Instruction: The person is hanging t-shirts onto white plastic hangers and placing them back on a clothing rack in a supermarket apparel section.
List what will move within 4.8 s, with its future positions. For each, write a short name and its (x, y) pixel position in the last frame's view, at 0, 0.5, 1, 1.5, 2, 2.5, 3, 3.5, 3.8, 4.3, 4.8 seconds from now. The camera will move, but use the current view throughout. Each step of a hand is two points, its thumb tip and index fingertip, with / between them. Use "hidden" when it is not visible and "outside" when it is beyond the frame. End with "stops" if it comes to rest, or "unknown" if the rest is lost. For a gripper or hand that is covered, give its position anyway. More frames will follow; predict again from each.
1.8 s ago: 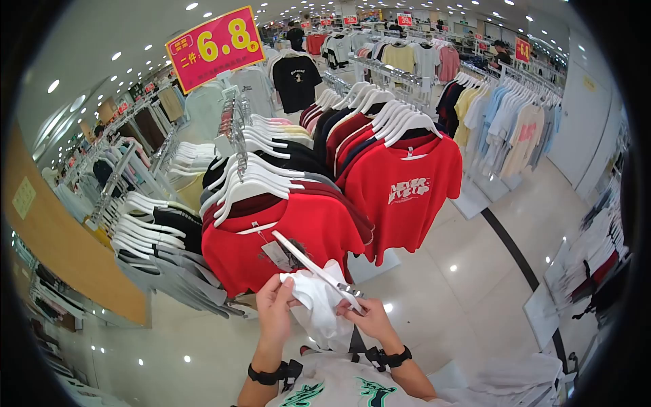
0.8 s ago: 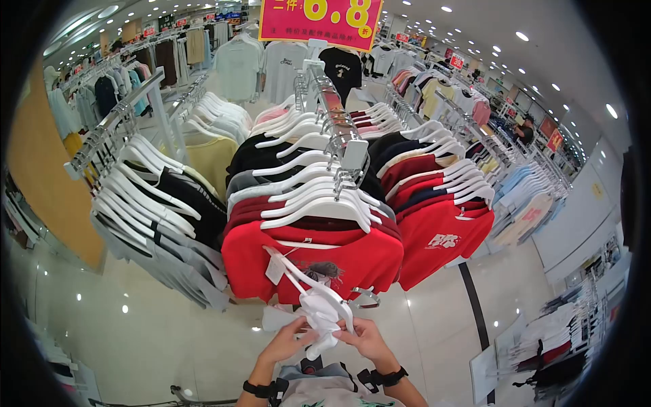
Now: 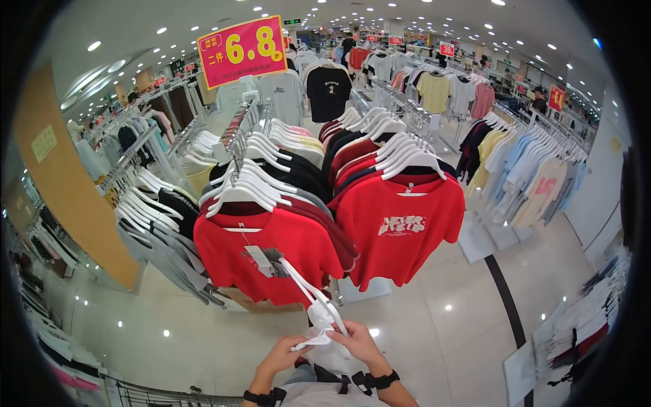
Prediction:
white t-shirt with small logo: (328, 341) (327, 363) (275, 359) (256, 383) (271, 382) (279, 382) (256, 350) (258, 343) (260, 350) (260, 333) (263, 337)
white plastic hanger: (320, 300) (331, 314) (268, 338) (255, 363) (267, 358) (278, 357) (309, 336) (288, 342) (305, 331) (304, 315) (312, 327)
left hand: (311, 345)/(311, 341) (316, 342)/(314, 345) (274, 357)/(277, 355) (257, 384)/(256, 376) (267, 380)/(265, 379) (276, 377)/(273, 378) (234, 347)/(236, 352) (240, 347)/(241, 353) (224, 344)/(226, 348) (219, 332)/(221, 335) (233, 334)/(235, 339)
right hand: (326, 330)/(327, 326) (335, 340)/(337, 337) (275, 369)/(281, 353) (270, 382)/(269, 375) (281, 378)/(281, 373) (292, 373)/(292, 368) (310, 344)/(318, 347) (283, 356)/(290, 350) (305, 344)/(304, 339) (310, 327)/(309, 323) (311, 337)/(314, 337)

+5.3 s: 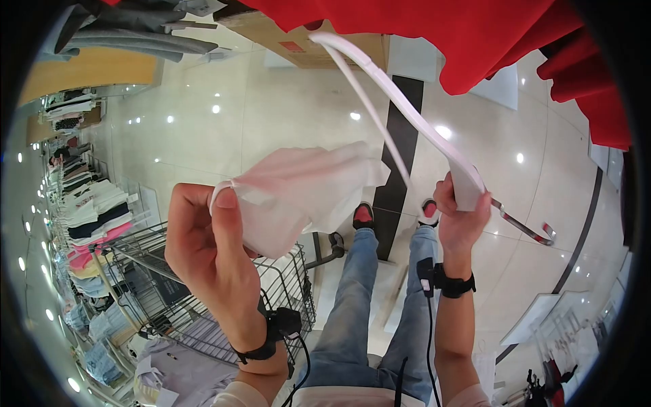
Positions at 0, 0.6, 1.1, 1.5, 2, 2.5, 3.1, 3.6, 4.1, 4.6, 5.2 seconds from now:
white t-shirt with small logo: (300, 193) (310, 179) (289, 189) (296, 238) (284, 243) (278, 249) (294, 253) (315, 258) (324, 266) (352, 270) (255, 215)
white plastic hanger: (448, 163) (476, 221) (393, 209) (360, 319) (337, 396) outside (307, 377) outside outside outside hidden
left hand: (219, 183)/(227, 208) (228, 174)/(236, 195) (153, 182)/(174, 197) (128, 288)/(143, 299) (74, 331)/(86, 337) (48, 309)/(62, 320) (79, 326)/(88, 325) (87, 397)/(85, 385) outside/(114, 397) unknown
right hand: (483, 182)/(446, 173) (523, 245)/(459, 227) (459, 263)/(417, 216) (395, 383)/(387, 344) outside outside outside (282, 406)/(319, 373) unknown

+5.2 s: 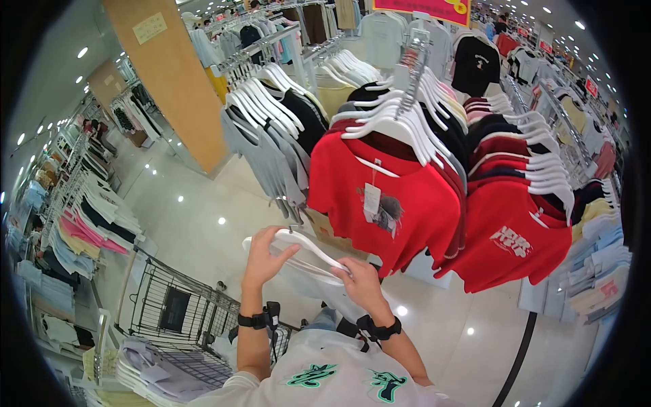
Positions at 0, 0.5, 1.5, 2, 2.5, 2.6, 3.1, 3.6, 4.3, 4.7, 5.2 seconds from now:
white t-shirt with small logo: (310, 280) (243, 180) (264, 155) (276, 173) stops
white plastic hanger: (300, 249) (229, 139) (237, 91) (236, 98) (247, 122) stops
white plastic hanger: hidden hidden (281, 98) (281, 98) (281, 98) (275, 95) (282, 105) (310, 134) (387, 311) (397, 338) (391, 357)
metal shopping cart: (193, 315) (193, 315) (193, 315) (193, 315) (193, 315) (193, 315) (193, 315) (193, 315) (193, 315) (217, 322) (214, 326)
left hand: (294, 243)/(283, 228) (237, 124)/(228, 121) (241, 82)/(238, 84) (260, 89)/(241, 81) (255, 92)/(239, 81) (256, 88)/(240, 77) (253, 98)/(238, 87) (257, 123)/(240, 111) (284, 333)/(283, 326) (299, 331)/(278, 325) (299, 319)/(284, 314)
right hand: (335, 267)/(339, 262) (252, 169)/(258, 167) (256, 117)/(264, 119) (295, 111)/(301, 107) (285, 119)/(290, 111) (283, 118)/(290, 112) (284, 128)/(294, 127) (336, 170)/(343, 173) (376, 299)/(383, 303) (405, 348)/(409, 351) (392, 347)/(396, 353)

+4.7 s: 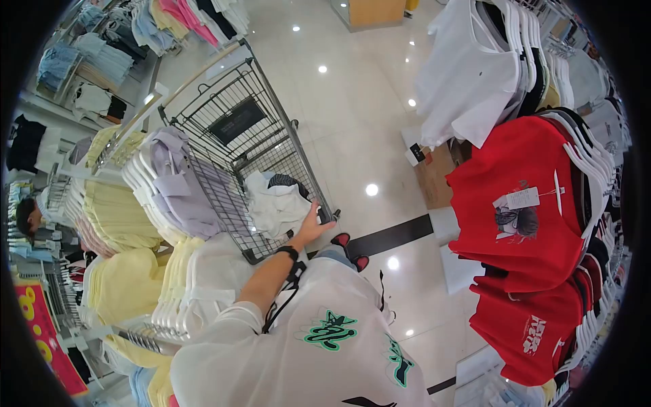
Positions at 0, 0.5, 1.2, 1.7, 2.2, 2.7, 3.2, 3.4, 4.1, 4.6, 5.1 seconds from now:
white plastic hanger: (384, 295) (371, 308) (366, 312) (349, 318) (365, 296) (381, 253) (403, 212) (426, 224) (460, 242) (478, 246) (509, 277)
plain white t-shirt: (277, 211) (277, 211) (277, 211) (286, 203) (270, 214) (247, 158) (465, 300) (480, 296) (519, 325) (514, 363) (485, 368)
left hand: (329, 221)/(314, 199) (337, 210)/(327, 193) (282, 185)/(281, 181) (287, 217)/(278, 201) (280, 212)/(273, 210) (265, 139)/(273, 134) (370, 136)/(384, 138) (380, 135)/(390, 138) (357, 131)/(348, 104) (400, 198)/(408, 187) (380, 256)/(405, 240)
right hand: (380, 308)/(379, 314) (379, 300)/(376, 308) (368, 303)/(367, 311) (349, 311)/(347, 317) (369, 288)/(367, 296) (370, 260)/(372, 266) (375, 243)/(402, 224) (400, 243)/(414, 238) (448, 266)/(454, 259) (459, 273)/(463, 275) (469, 330)/(477, 327)

